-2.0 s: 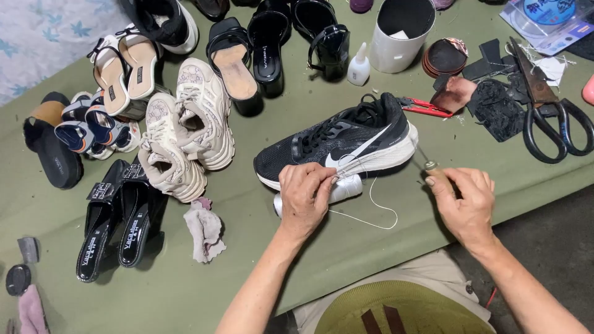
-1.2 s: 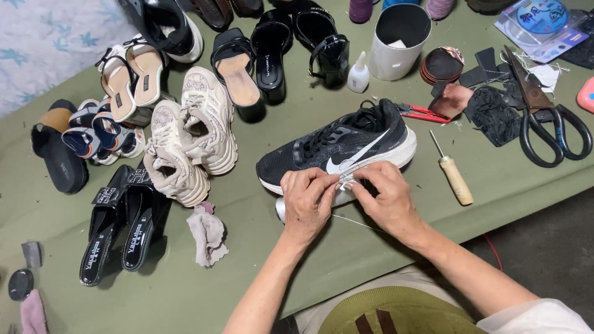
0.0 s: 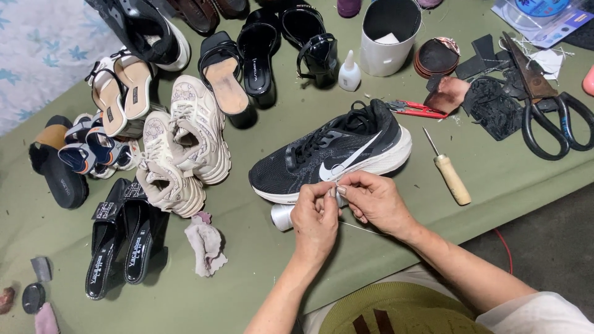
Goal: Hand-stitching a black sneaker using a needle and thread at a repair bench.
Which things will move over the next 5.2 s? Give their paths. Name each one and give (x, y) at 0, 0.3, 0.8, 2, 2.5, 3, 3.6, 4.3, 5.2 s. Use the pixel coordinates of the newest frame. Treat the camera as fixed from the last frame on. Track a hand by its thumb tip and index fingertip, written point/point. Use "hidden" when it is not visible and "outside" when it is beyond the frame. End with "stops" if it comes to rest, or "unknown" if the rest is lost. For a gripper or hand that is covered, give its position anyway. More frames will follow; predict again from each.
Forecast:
white stitching thread: (353, 225) (353, 226) (350, 225) (343, 223) (348, 224) (376, 231) (374, 211) (375, 212) (381, 215)
left hand: (326, 194)/(330, 188) (328, 194)/(327, 187) (331, 193)/(317, 174) (323, 187)/(312, 173) (330, 189)/(332, 183) (321, 189)/(324, 183) (315, 193)/(319, 191) (320, 184)/(326, 187) (321, 178)/(324, 179)
right hand: (344, 190)/(340, 184) (344, 190)/(338, 182) (347, 191)/(329, 180) (348, 187)/(341, 187) (345, 186)/(339, 185) (338, 166)/(328, 163) (358, 157)/(354, 159) (352, 163)/(346, 165) (385, 173)/(382, 172)

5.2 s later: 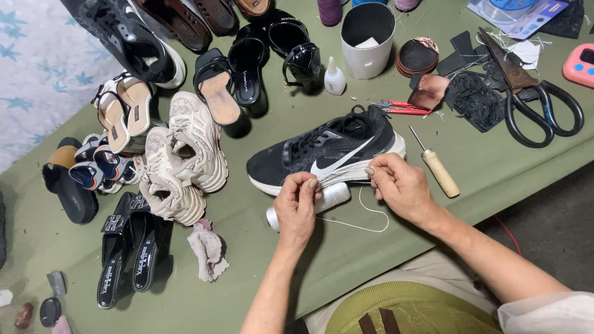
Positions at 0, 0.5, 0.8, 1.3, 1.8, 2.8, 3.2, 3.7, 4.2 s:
black sneaker with white swoosh: (327, 152) (318, 160) (320, 160) (317, 157) (320, 158) stops
wooden-handled stitching awl: (437, 168) (437, 168) (437, 168) (437, 168) (417, 181) (375, 210) (368, 207) (366, 206) (370, 209)
white stitching thread: (371, 210) (373, 209) (376, 228) (383, 208) (374, 209) (370, 178) stops
left hand: (311, 178)/(315, 179) (314, 181)/(313, 177) (324, 186)/(324, 179) (311, 177)/(315, 170) (322, 176)/(323, 176) (322, 171)/(322, 169) stops
right hand: (373, 170)/(370, 169) (358, 171)/(359, 174) (351, 180)/(351, 184) (357, 148)/(354, 152) (383, 127)/(384, 106) (369, 211)/(364, 198) (366, 206)/(360, 198) (366, 211)/(361, 200) (362, 215)/(361, 196)

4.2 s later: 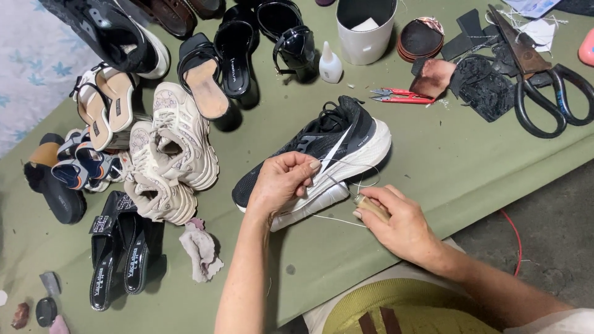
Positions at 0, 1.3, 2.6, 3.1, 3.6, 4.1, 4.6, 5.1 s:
wooden-handled stitching awl: (369, 206) (362, 190) (358, 183) (358, 188) (359, 190) (362, 187) (369, 206) (354, 187)
white stitching thread: (370, 173) (356, 164) (359, 231) (361, 229) (363, 232) (361, 230) stops
spool of white thread: (312, 204) (312, 204) (312, 204) (327, 189) (327, 193) (312, 192) stops
left hand: (318, 164)/(318, 163) (321, 167)/(323, 166) (316, 165)/(318, 164) (335, 193)/(321, 177) (333, 186)/(311, 167) (325, 181)/(313, 168) (318, 173)/(307, 163) (317, 174)/(306, 164)
right hand: (361, 212)/(360, 193) (351, 193)/(353, 182) (346, 186)/(347, 174) (358, 195)/(355, 182) (358, 200)/(352, 183) (356, 195)/(352, 178) (361, 191)/(346, 193) (358, 194)/(351, 181)

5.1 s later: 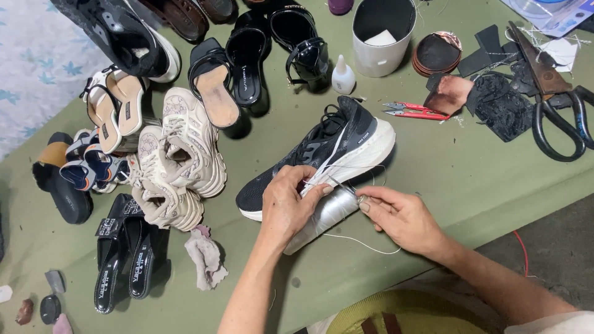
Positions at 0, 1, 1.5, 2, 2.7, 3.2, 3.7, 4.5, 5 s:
wooden-handled stitching awl: (365, 201) (366, 193) (364, 194) (366, 200) (362, 186) (358, 184) (365, 186) (374, 200) (373, 201)
right hand: (368, 208)/(361, 194) (357, 194)/(359, 184) (353, 193)/(355, 179) (355, 190)/(353, 190) (357, 194)/(353, 182) (350, 188)/(351, 175) (357, 190)/(358, 179) (363, 198)/(364, 189) (363, 205)/(362, 190)

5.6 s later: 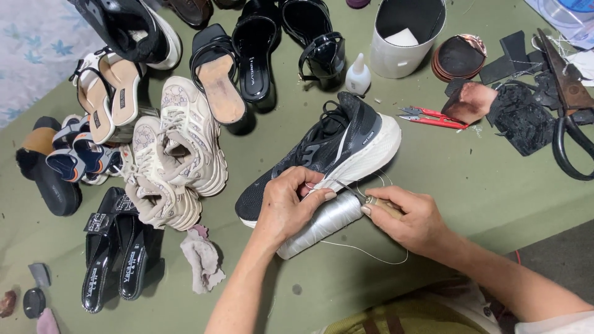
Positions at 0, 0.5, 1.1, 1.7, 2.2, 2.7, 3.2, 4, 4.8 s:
black sneaker with white swoosh: (325, 155) (325, 155) (319, 156) (322, 157) (319, 159) (320, 157) (316, 154) (312, 154) (310, 153)
wooden-handled stitching awl: (379, 205) (371, 202) (369, 199) (368, 199) (365, 200) (365, 200) (372, 212) (366, 198) (363, 194)
left hand: (330, 193)/(321, 180) (331, 193)/(321, 180) (329, 192)/(320, 180) (330, 194)/(321, 183) (329, 197)/(319, 190) (330, 195)/(321, 188) (323, 190)/(315, 174) (321, 192)/(309, 179) (318, 191)/(306, 181)
right hand: (372, 208)/(368, 197) (371, 209)/(365, 202) (361, 203)/(363, 191) (360, 203)/(359, 189) (362, 208)/(360, 196) (355, 203)/(358, 191) (373, 203)/(354, 192) (363, 188)/(361, 200) (360, 182)/(356, 199)

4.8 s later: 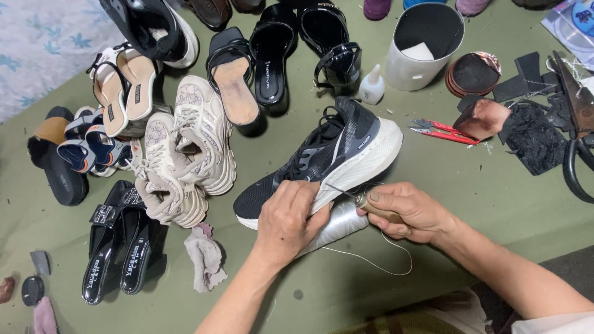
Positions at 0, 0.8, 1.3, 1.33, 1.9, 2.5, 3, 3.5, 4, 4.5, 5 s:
black sneaker with white swoosh: (322, 162) (322, 162) (322, 164) (323, 163) (322, 167) (317, 169) (321, 173) (323, 174) (328, 181) (320, 187) (323, 189)
wooden-handled stitching awl: (372, 206) (364, 207) (373, 216) (373, 215) (374, 218) (345, 212) (355, 236) (359, 253) stops
white stitching thread: (382, 269) (382, 269) (382, 269) (382, 269) (382, 269) (382, 269) (382, 269) (381, 270) (388, 205) (362, 198) (361, 178)
left hand: (328, 201)/(317, 190) (327, 202)/(316, 192) (326, 201)/(318, 192) (327, 202)/(319, 192) (326, 206)/(318, 195) (324, 206)/(319, 196) (327, 213)/(321, 197) (330, 212)/(322, 193) (337, 220)/(333, 199) (338, 226)/(334, 207) (341, 213)/(337, 206)
right hand: (369, 194)/(364, 211) (366, 206)/(361, 205) (364, 193)/(356, 218) (363, 195)/(358, 217) (361, 193)/(358, 217) (352, 211)/(344, 199) (375, 212)/(362, 212) (352, 208)/(346, 209) (404, 210)/(396, 214) (362, 194)/(359, 194) (368, 163)/(367, 166)

